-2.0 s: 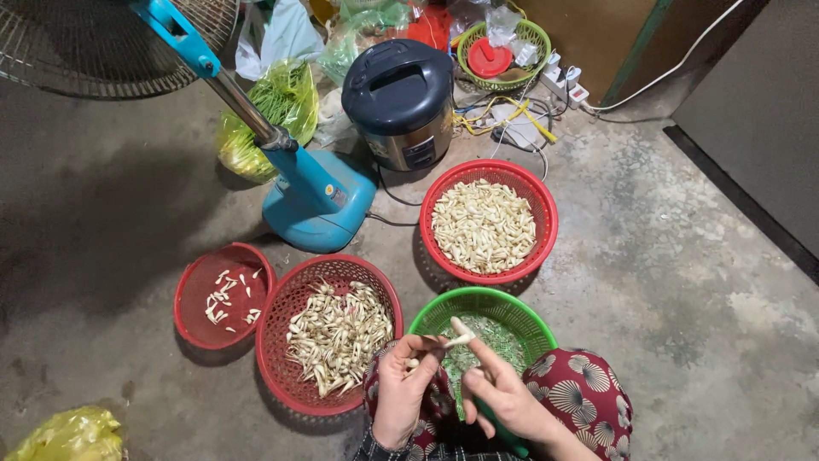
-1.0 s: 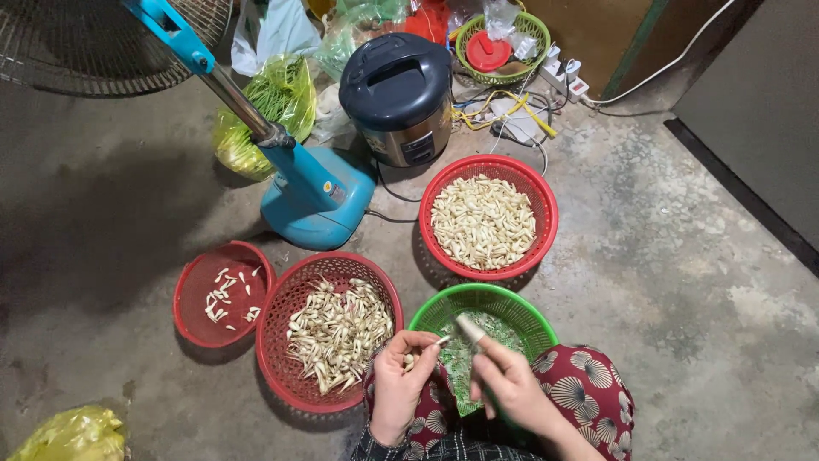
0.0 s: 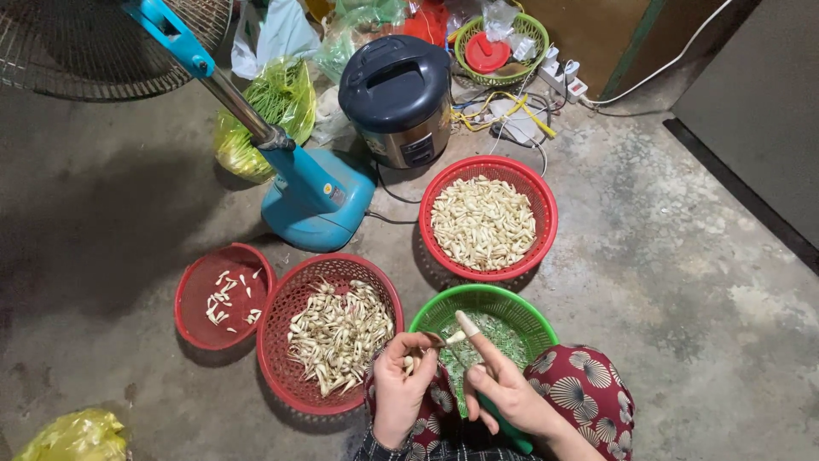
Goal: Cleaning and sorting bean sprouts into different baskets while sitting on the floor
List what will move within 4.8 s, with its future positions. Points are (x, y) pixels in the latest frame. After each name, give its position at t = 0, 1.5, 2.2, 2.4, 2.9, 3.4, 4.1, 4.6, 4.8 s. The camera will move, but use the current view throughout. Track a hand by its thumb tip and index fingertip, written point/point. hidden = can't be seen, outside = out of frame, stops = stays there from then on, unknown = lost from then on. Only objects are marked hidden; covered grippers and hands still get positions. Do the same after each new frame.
right hand: (469, 370)/(460, 318) (464, 380)/(463, 317) (468, 378)/(447, 340) (475, 363)/(463, 327) (474, 366)/(457, 328) (467, 373)/(459, 323) (472, 368)/(456, 328) (468, 378)/(450, 337) (472, 371)/(455, 331)

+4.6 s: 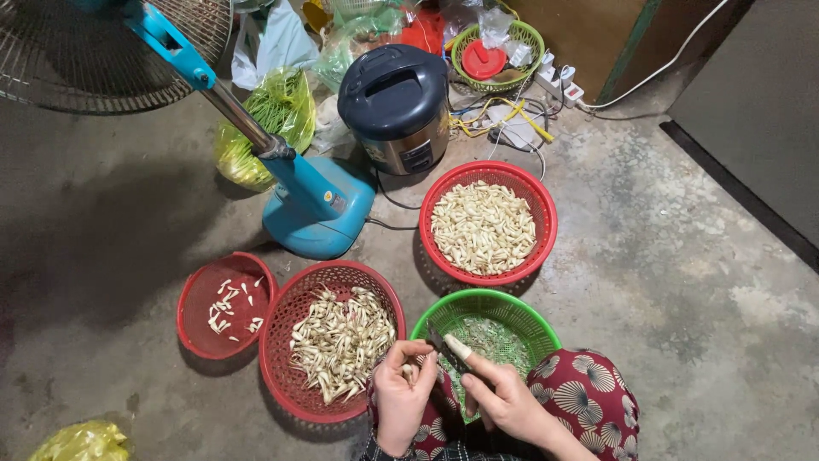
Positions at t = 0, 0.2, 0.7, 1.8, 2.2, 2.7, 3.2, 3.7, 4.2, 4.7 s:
small knife with green handle: (466, 379) (473, 382) (466, 391) (476, 386) (492, 384) (453, 379) (458, 380) (464, 381) (469, 374) (479, 391)
handful of white sprouts: (409, 371) (411, 370) (412, 372) (408, 372) (413, 358) (427, 366) (434, 355) (434, 352) (420, 362) (416, 359)
left hand: (434, 363)/(431, 356) (436, 361)/(432, 355) (435, 365)/(433, 359) (432, 361)/(428, 351) (428, 351)/(426, 342) (422, 347)/(423, 340) (426, 345)/(434, 325) (433, 346)/(430, 335) (441, 353)/(438, 342) (435, 347)/(430, 338)
right hand: (469, 382)/(450, 341) (473, 374)/(455, 334) (464, 377)/(458, 325) (470, 374)/(454, 331) (481, 353)/(470, 317) (457, 383)/(450, 329) (466, 379)/(448, 343) (466, 377)/(468, 317) (468, 374)/(461, 322) (471, 367)/(466, 314)

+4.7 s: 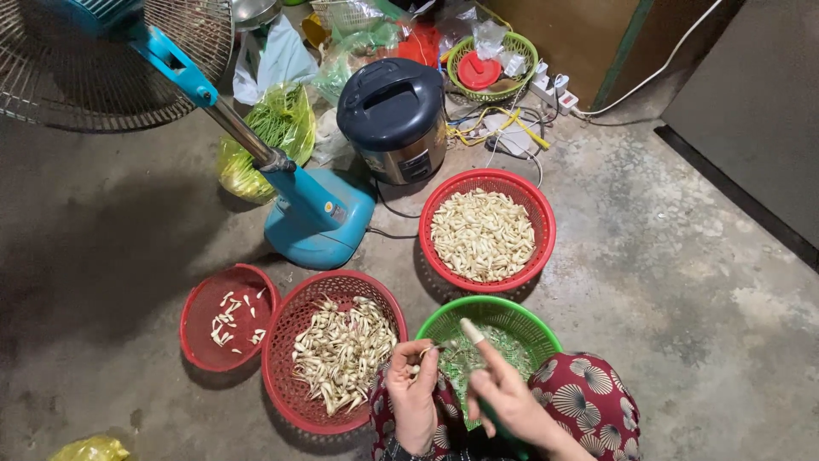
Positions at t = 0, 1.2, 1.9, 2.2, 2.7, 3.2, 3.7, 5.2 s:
small knife with green handle: (480, 400) (477, 396) (469, 386) (466, 381) (487, 400) (487, 395) (497, 373) (506, 425)
handful of white sprouts: (416, 369) (414, 373) (414, 371) (416, 372) (439, 361) hidden hidden hidden
left hand: (434, 356)/(429, 348) (437, 361)/(431, 350) (435, 359)/(427, 353) (439, 358)/(437, 349) (443, 354)/(440, 326) (434, 376)/(437, 367) (231, 349)/(250, 340) (443, 380)/(445, 351)
right hand: (471, 376)/(465, 322) (470, 376)/(459, 329) (468, 381)/(453, 337) (467, 381)/(453, 339) (476, 369)/(460, 332) (478, 388)/(471, 356) (494, 363)/(485, 334) (494, 397)/(474, 363)

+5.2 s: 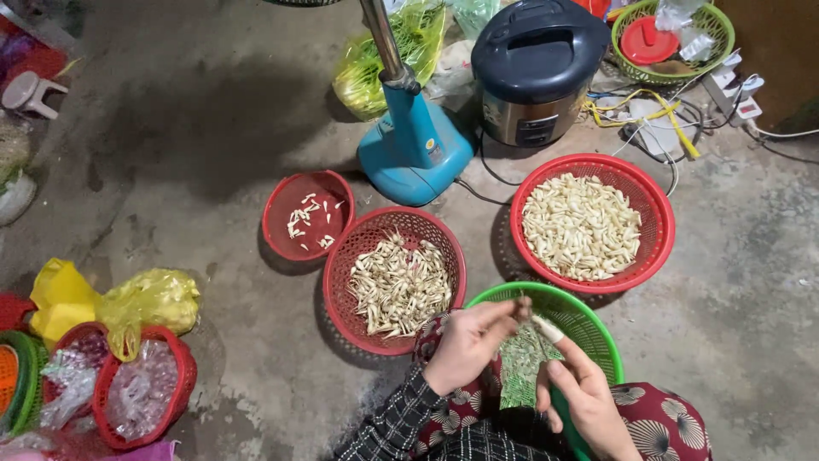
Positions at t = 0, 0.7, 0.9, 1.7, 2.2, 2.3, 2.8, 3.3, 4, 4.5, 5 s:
small knife with green handle: (555, 394) (558, 395) (551, 376) (542, 368) (565, 383) (562, 381) (541, 375) (553, 378) (565, 380) (546, 372) (546, 362)
handful of white sprouts: (523, 307) (521, 321) (510, 321) (506, 319) (520, 326) (517, 322) (507, 324) (516, 321) (523, 326) (528, 323) (516, 325)
left hand: (514, 327)/(526, 302) (520, 325)/(524, 312) (509, 336)/(524, 328) (507, 339)/(512, 328) (519, 334)/(523, 331) (511, 332)/(518, 326) (507, 329)/(512, 330) (504, 329)/(508, 320) (507, 323)/(512, 326) (513, 334)/(521, 325) (515, 335)/(520, 325)
right hand: (553, 365)/(541, 326) (557, 359)/(545, 312) (548, 361)/(537, 313) (545, 365)/(529, 323) (561, 352)/(561, 302) (560, 354)/(551, 311) (542, 368)/(532, 319) (552, 360)/(541, 315) (564, 353)/(549, 314) (547, 360)/(544, 310) (549, 362)/(537, 315)

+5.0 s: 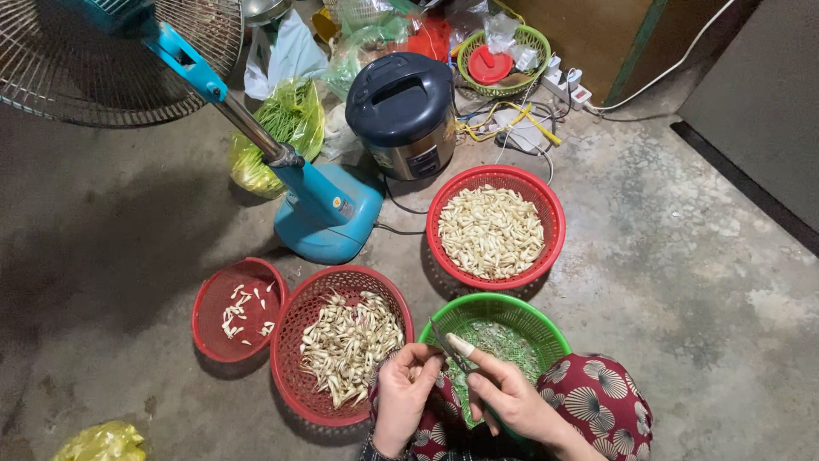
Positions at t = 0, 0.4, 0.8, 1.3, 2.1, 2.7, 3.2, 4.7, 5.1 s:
small knife with green handle: (471, 382) (481, 399) (468, 384) (466, 384) (462, 388) (480, 391) (468, 400) (468, 397) (471, 403)
handful of white sprouts: (438, 356) (447, 352) (449, 348) (451, 350) (451, 349) (426, 368) (425, 345) hidden hidden
handful of white sprouts: hidden hidden hidden hidden hidden hidden hidden (346, 314) (432, 342)
left hand: (440, 365)/(441, 355) (439, 361)/(438, 359) (438, 363)/(440, 357) (438, 368)/(440, 357) (436, 370)/(440, 362) (435, 365)/(434, 357) (422, 347)/(427, 332) (347, 319)/(353, 304) (416, 351)/(422, 341)
right hand: (472, 380)/(452, 339) (473, 374)/(460, 328) (467, 382)/(455, 332) (468, 382)/(455, 333) (465, 384)/(459, 329) (475, 374)/(454, 339) (459, 389)/(438, 355) (453, 374)/(440, 334) (463, 386)/(444, 341)

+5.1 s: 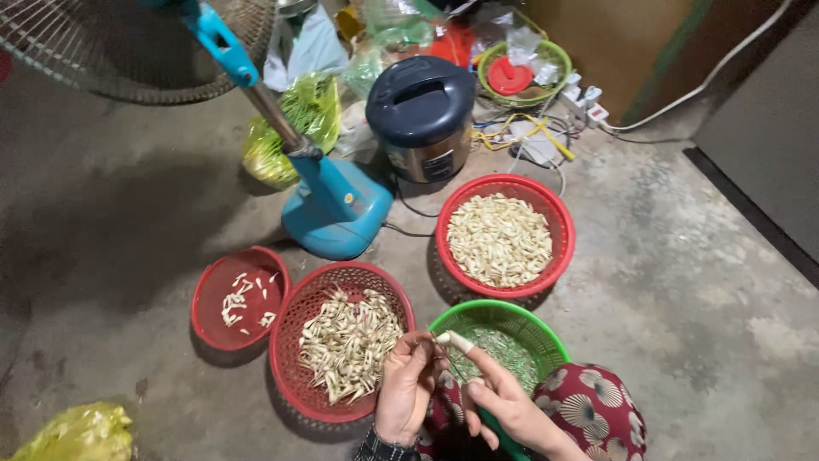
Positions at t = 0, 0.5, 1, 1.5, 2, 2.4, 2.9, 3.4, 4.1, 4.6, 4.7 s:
small knife with green handle: (476, 402) (491, 408) (492, 406) (491, 407) (501, 401) (489, 403) (470, 399) (484, 405) (496, 403) (499, 389) (499, 399)
handful of white sprouts: (440, 339) (451, 356) (449, 356) (452, 360) (457, 365) (451, 358) (457, 349) (465, 351) (455, 353) stops
left hand: (424, 347)/(429, 337) (449, 368)/(447, 354) (446, 370)/(444, 359) (449, 375)/(448, 364) (455, 376)/(454, 367) (443, 369)/(448, 358) (442, 359)/(447, 348) (447, 369)/(447, 360) (444, 365)/(440, 358) stops
right hand: (470, 385)/(452, 339) (484, 386)/(458, 351) (485, 386)/(457, 354) (483, 387)/(458, 359) (489, 367)/(474, 329) (483, 382)/(461, 347) (470, 390)/(471, 331) (482, 384)/(470, 335) (490, 380)/(479, 333) (495, 366)/(485, 328) (492, 372)/(480, 327)

